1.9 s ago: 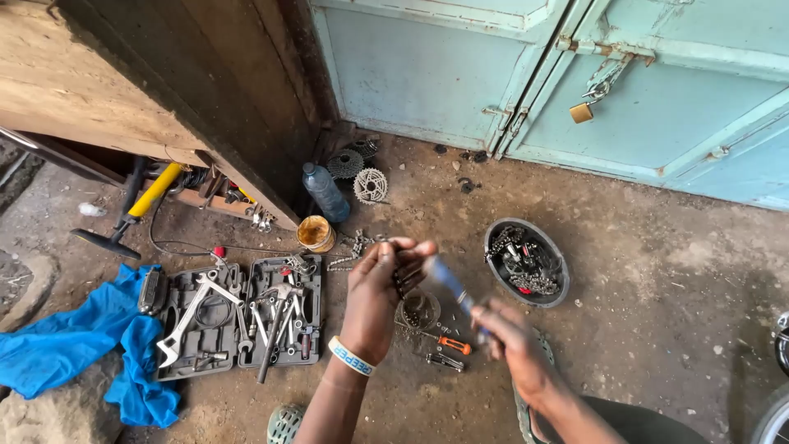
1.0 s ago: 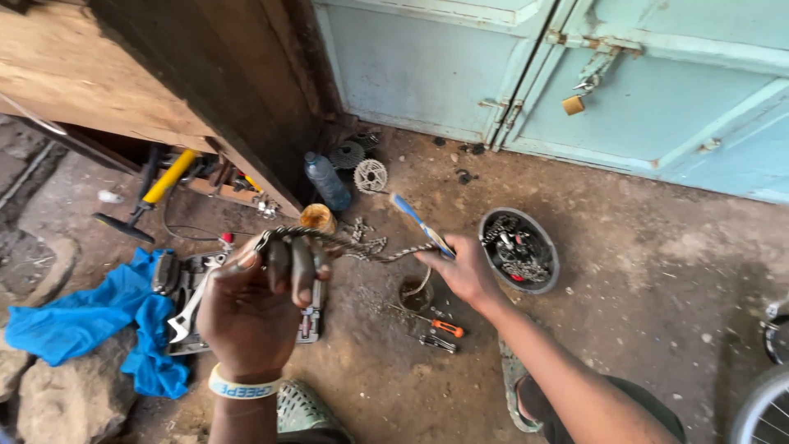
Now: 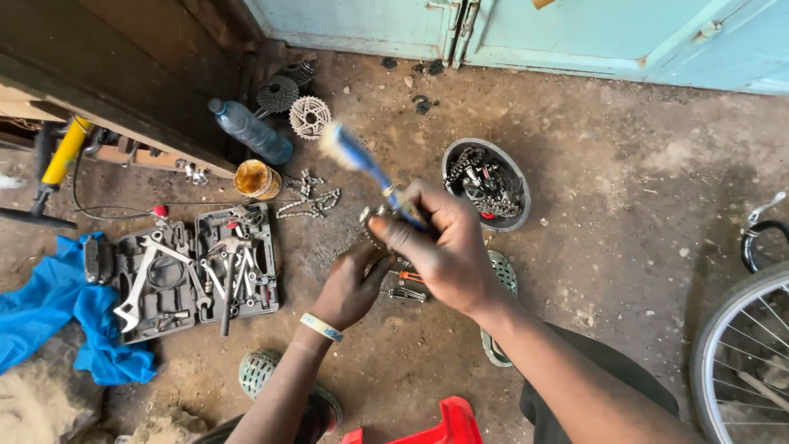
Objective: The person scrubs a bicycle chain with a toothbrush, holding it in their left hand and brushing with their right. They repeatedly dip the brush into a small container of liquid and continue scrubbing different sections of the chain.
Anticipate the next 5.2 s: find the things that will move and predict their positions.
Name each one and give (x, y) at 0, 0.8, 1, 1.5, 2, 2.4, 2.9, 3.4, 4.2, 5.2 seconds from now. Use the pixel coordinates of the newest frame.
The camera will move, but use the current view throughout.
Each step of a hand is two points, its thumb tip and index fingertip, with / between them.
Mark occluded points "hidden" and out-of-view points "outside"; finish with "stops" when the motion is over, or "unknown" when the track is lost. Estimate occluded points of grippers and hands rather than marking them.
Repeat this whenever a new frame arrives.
bicycle chain: (370, 232) (390, 214) (376, 216) (347, 214) (351, 223) (355, 224) (364, 214) (425, 176) (379, 189) (262, 166)
blue and white toothbrush: (382, 185) (465, 175) (439, 173) (362, 193) (350, 203) (350, 203) (366, 172) (550, 87) (502, 116) (359, 196)
left hand: (395, 265)/(393, 258) (347, 217)/(360, 215) (340, 215)/(353, 216) (341, 219)/(357, 208) (346, 227)/(360, 227) (354, 223)/(363, 226) (375, 246)/(368, 240) (323, 220)/(326, 223) (237, 181)/(252, 182) (54, 248)/(60, 222)
right hand: (372, 222)/(391, 233) (433, 185)/(443, 194) (411, 195)/(419, 197) (349, 231)/(353, 208) (368, 239)/(365, 229) (371, 233)/(370, 228) (367, 221)/(368, 214) (509, 125)/(522, 178) (483, 133)/(496, 178) (338, 214)/(356, 215)

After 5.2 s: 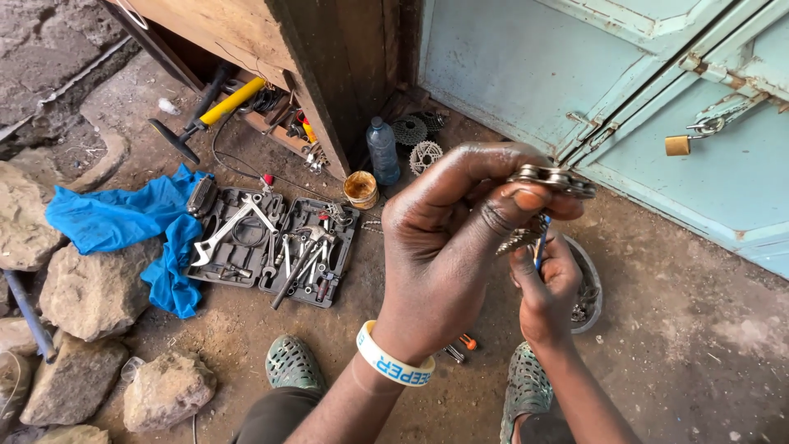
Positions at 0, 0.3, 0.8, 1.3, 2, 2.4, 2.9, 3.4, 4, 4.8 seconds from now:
bicycle chain: (542, 191) (568, 196) (528, 214) (530, 170) (460, 169) (460, 181) (517, 226) (529, 203) (502, 180) (461, 166)
blue and white toothbrush: (540, 241) (575, 240) (729, 220) (771, 43) (564, 274) (522, 247) (657, 181) (694, 233) (560, 203) (565, 309)
left hand: (536, 194)/(537, 181) (542, 205)/(555, 180) (445, 167)/(457, 157) (491, 245)/(479, 247) (495, 177)/(512, 165) (488, 183)/(506, 171) (487, 216)/(495, 216) (445, 188)/(464, 190) (514, 211)/(510, 225) (498, 202)/(520, 196)
right hand: (520, 247)/(522, 254) (530, 257)/(528, 259) (604, 220)/(612, 214) (593, 74)/(620, 118) (514, 287)/(513, 270) (477, 268)/(481, 261) (581, 191)/(580, 196) (656, 255)/(631, 229) (497, 219)/(520, 205) (521, 310)/(532, 325)

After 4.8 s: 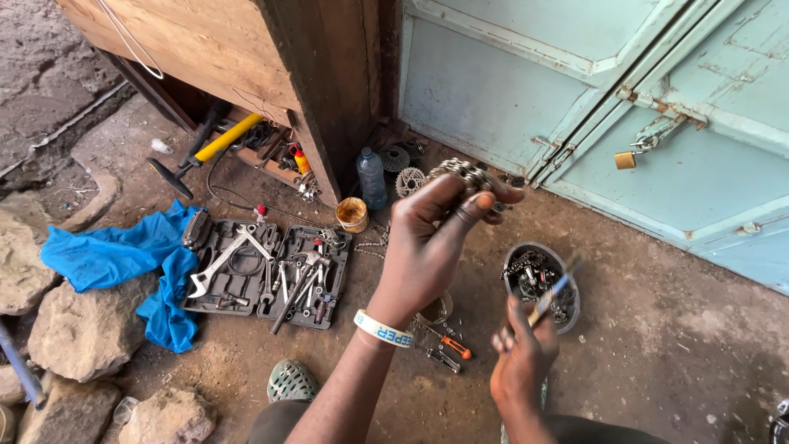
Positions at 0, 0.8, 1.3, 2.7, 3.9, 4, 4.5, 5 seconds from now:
bicycle chain: (466, 175) (456, 176) (462, 178) (422, 255) (436, 169) (439, 171) (476, 197) (473, 192)
blue and white toothbrush: (549, 297) (478, 272) hidden (534, 267) (504, 265) (500, 255) (505, 254) (537, 219)
left hand: (495, 198)/(509, 194) (484, 191)/(493, 202) (488, 194)/(501, 203) (424, 173)/(434, 180) (460, 180)/(475, 185) (471, 182)/(486, 183) (514, 210)/(518, 208) (493, 204)/(504, 200)
right hand: (513, 301)/(523, 314) (456, 288)/(460, 282) (427, 303)/(432, 301) (509, 279)/(506, 279) (512, 284)/(501, 279) (502, 276)/(504, 267) (492, 257)/(491, 248) (533, 237)/(538, 211)

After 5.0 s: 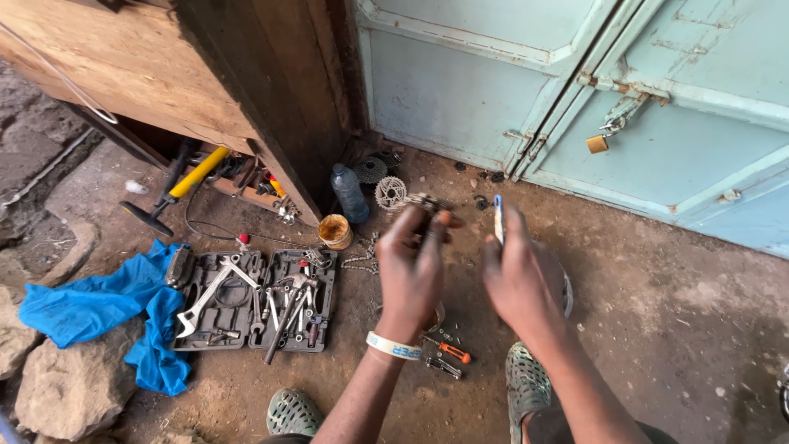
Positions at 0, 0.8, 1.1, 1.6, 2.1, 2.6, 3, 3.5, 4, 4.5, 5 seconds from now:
bicycle chain: (424, 205) (450, 229) (449, 231) (432, 231) (489, 235) (469, 244) (449, 243) (445, 248) (450, 254) (467, 230) (451, 249)
blue and white toothbrush: (498, 222) (488, 252) (484, 253) (487, 257) (535, 240) (513, 272) (499, 254) (479, 257) (475, 264) (527, 241) (520, 232)
left hand: (446, 215)/(457, 209) (455, 208)/(461, 202) (444, 211)/(451, 201) (421, 221)/(435, 208) (480, 281)/(479, 282) (438, 239)/(441, 245) (447, 244)/(444, 246) (437, 235)/(438, 240) (447, 241)/(446, 245) (418, 232)/(417, 236) (417, 230)/(421, 235)
right hand: (496, 240)/(499, 213) (453, 260)/(459, 244) (444, 258)/(448, 250) (457, 258)/(456, 246) (512, 227)/(511, 228) (515, 239)/(512, 251) (464, 256)/(465, 240) (458, 268)/(449, 251) (451, 275)/(443, 264) (528, 212)/(518, 215) (485, 244)/(499, 246)

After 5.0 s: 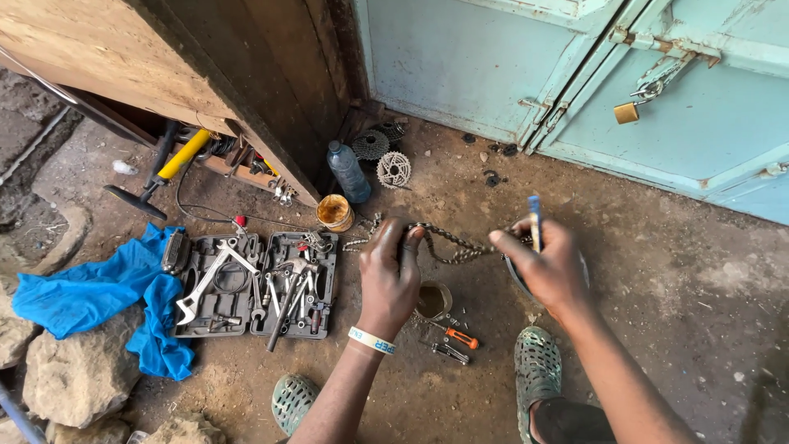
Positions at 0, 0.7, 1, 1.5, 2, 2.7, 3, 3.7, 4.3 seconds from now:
bicycle chain: (456, 247) (456, 259) (490, 237) (460, 253) (463, 272) (471, 245) (452, 243) (468, 245) (448, 237)
blue and white toothbrush: (536, 226) (518, 233) (546, 232) (530, 238) (506, 237) (505, 268) (497, 242) (529, 243) (496, 239)
left hand: (417, 228)/(421, 233) (439, 247)/(436, 251) (456, 281)/(453, 285) (418, 243)/(410, 250) (426, 270)/(418, 273) (469, 252)/(472, 260) (451, 246)/(454, 260) (417, 227)/(432, 231) (450, 237)/(452, 240)
right hand: (496, 239)/(512, 241) (485, 235)/(496, 242) (515, 232)/(529, 224) (513, 269)/(523, 257) (504, 262)/(506, 262) (497, 234)/(492, 236) (481, 269)/(472, 254) (529, 224)/(519, 211) (457, 265)/(457, 233)

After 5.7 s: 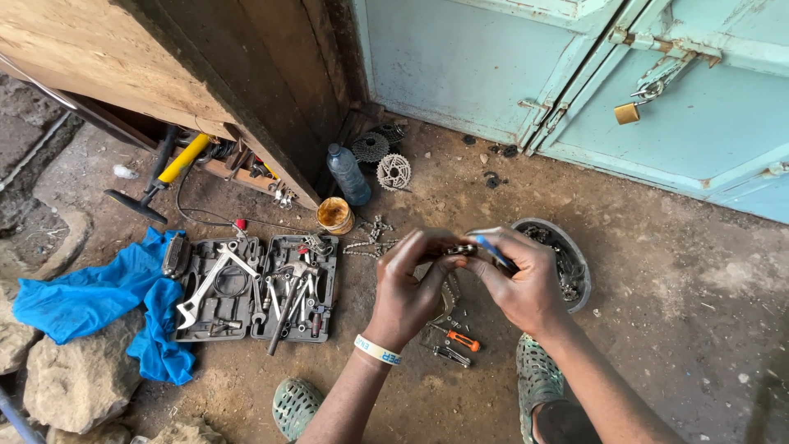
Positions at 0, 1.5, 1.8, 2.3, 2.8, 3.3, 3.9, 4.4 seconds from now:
bicycle chain: (459, 253) (497, 262) (523, 257) (559, 237) (567, 241) (568, 247) (535, 270) (515, 260)
blue and white toothbrush: (493, 252) (556, 255) (586, 240) (664, 201) (694, 198) (710, 214) (635, 223) (617, 218)
left hand: (465, 256)/(461, 240) (498, 283)/(505, 276) (513, 293)/(522, 289) (510, 297)/(523, 293) (514, 313)/(514, 312) (514, 323)/(513, 322) (525, 338)/(550, 311) (499, 309)/(520, 286)
right hand: (461, 252)/(460, 241) (522, 232)/(523, 230) (531, 209)/(535, 208) (598, 168)/(603, 170) (628, 165)/(639, 171) (630, 174)/(636, 188) (558, 208)/(565, 212) (550, 206)/(532, 203)

